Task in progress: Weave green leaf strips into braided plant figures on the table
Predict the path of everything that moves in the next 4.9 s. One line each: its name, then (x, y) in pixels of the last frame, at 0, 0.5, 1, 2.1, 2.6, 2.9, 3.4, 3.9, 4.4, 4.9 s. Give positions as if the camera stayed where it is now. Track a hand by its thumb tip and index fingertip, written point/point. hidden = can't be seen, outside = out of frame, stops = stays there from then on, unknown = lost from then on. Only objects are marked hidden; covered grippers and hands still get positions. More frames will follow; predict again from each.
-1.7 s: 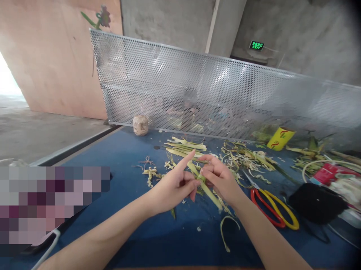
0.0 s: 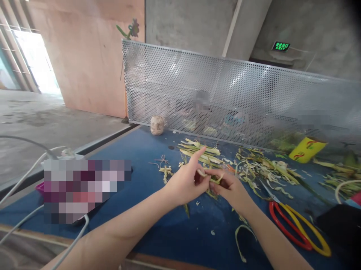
knotted green leaf strip: (209, 178) (221, 183) (217, 180) hidden (212, 176) (211, 172) (210, 167) (209, 167) (210, 169) (213, 173)
left hand: (208, 179)/(206, 148) (215, 177)/(215, 154) (208, 176)/(207, 147) (213, 192)/(226, 166) (212, 183)/(214, 150) (213, 177)/(211, 147) (208, 177)/(200, 143) (204, 172)/(201, 146) (205, 176)/(205, 149) (207, 182)/(207, 154)
right hand: (208, 185)/(203, 174) (218, 185)/(218, 187) (216, 180)/(217, 188) (209, 193)/(208, 194) (206, 188)/(209, 190) (204, 186)/(205, 184) (210, 169)/(202, 167) (205, 171)/(198, 166) (205, 173)/(201, 172) (207, 176)/(208, 176)

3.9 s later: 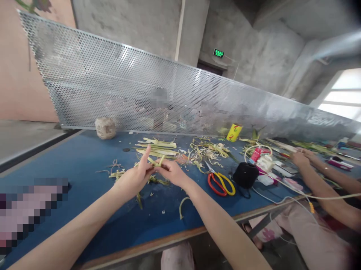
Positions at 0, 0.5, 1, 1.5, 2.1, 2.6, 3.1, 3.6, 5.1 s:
knotted green leaf strip: (157, 165) (157, 167) (161, 169) (166, 167) (158, 167) (157, 168) (158, 167) (159, 164) (153, 167)
left hand: (152, 170)/(148, 148) (153, 174)/(151, 150) (156, 179)/(153, 154) (159, 183)/(159, 157) (153, 173)/(142, 149) (151, 168)/(134, 145) (153, 167)/(144, 147) (154, 161)/(148, 148) (158, 172)/(149, 158)
right hand: (153, 169)/(148, 167) (153, 171)/(150, 171) (157, 173)/(158, 173) (159, 170)/(160, 174) (157, 171)/(156, 160) (156, 173)/(152, 162) (155, 172)/(153, 171) stops

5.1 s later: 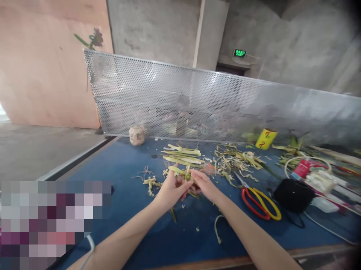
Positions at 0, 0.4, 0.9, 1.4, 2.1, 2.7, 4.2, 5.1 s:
knotted green leaf strip: (186, 175) (191, 179) (208, 158) (189, 176) (185, 179) (184, 180) (191, 192) (192, 188)
left hand: (192, 181)/(180, 165) (192, 181)/(185, 167) (198, 193)/(190, 171) (191, 182)/(184, 160) (192, 179)/(181, 159) (188, 177)/(179, 157) (198, 181)/(190, 165) (190, 177)/(184, 164)
right hand: (190, 173)/(185, 181) (187, 183)/(187, 180) (206, 161)/(203, 162) (191, 180)/(187, 164) (192, 182)/(190, 162) (197, 182)/(191, 168) (195, 176)/(203, 186) (198, 174)/(204, 183)

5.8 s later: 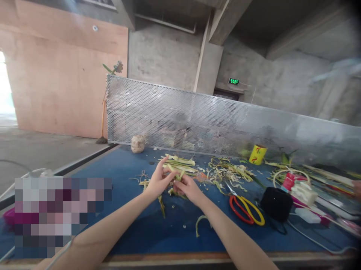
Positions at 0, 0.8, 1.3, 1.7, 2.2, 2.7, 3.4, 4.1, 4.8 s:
knotted green leaf strip: (178, 176) (180, 179) (179, 177) (180, 176) (185, 179) (186, 177) (181, 182) (180, 179) (182, 188)
left hand: (178, 172)/(169, 157) (177, 174)/(173, 159) (178, 169)/(173, 166) (176, 168)/(170, 165) (185, 180)/(180, 165) (185, 180)/(179, 160) (186, 188)/(178, 159) (182, 180)/(178, 160) (185, 190)/(187, 171)
right hand: (174, 181)/(171, 174) (175, 183)/(177, 186) (177, 181)/(176, 185) (183, 175)/(180, 181) (181, 186)/(182, 179) (184, 179)/(184, 177) (183, 183)/(183, 170) (184, 186)/(181, 170) (184, 184)/(185, 190)

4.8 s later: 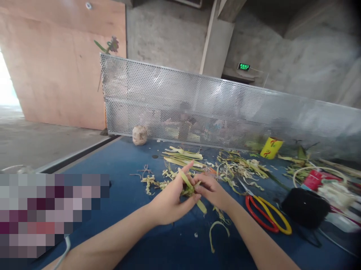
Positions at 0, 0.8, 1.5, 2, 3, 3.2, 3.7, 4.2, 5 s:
knotted green leaf strip: (192, 190) (189, 194) (190, 201) (192, 191) (185, 188) (188, 192) (190, 193) (191, 184) (187, 180)
left hand: (197, 193)/(198, 169) (198, 192)/(190, 161) (196, 191)/(191, 166) (201, 189)/(192, 161) (190, 176)/(186, 162) (201, 191)/(193, 165) (202, 186)/(194, 162) (193, 175)/(190, 159) (184, 166)/(188, 162)
right hand: (195, 185)/(195, 192) (198, 187)/(207, 204) (192, 183)/(199, 197) (200, 171)/(208, 190) (190, 186)/(197, 197) (192, 193)/(203, 203) (200, 190)/(209, 203) (208, 172)/(208, 186) (191, 186)/(200, 203)

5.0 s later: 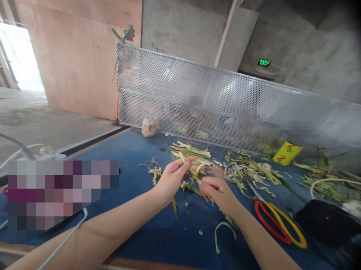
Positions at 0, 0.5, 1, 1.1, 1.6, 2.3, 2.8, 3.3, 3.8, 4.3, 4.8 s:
knotted green leaf strip: (195, 175) (199, 176) (198, 178) (198, 179) (198, 178) (209, 179) (216, 184) (215, 181) (211, 180) (207, 167) (197, 168)
left hand: (194, 161)/(198, 158) (199, 169)/(205, 163) (198, 169)/(187, 146) (199, 171)/(190, 148) (198, 166)/(189, 147) (206, 180)/(200, 153) (213, 188)/(204, 150) (212, 191)/(196, 145) (206, 183)/(191, 146) (196, 179)/(187, 143) (195, 177)/(186, 143)
right hand: (199, 182)/(207, 200) (202, 171)/(201, 171) (201, 170)/(197, 172) (200, 171)/(197, 177) (197, 177)/(195, 182) (203, 187)/(201, 177) (210, 189)/(212, 184) (211, 185)/(212, 181) (213, 170)/(204, 177) (213, 164)/(205, 164) (204, 171)/(196, 166)

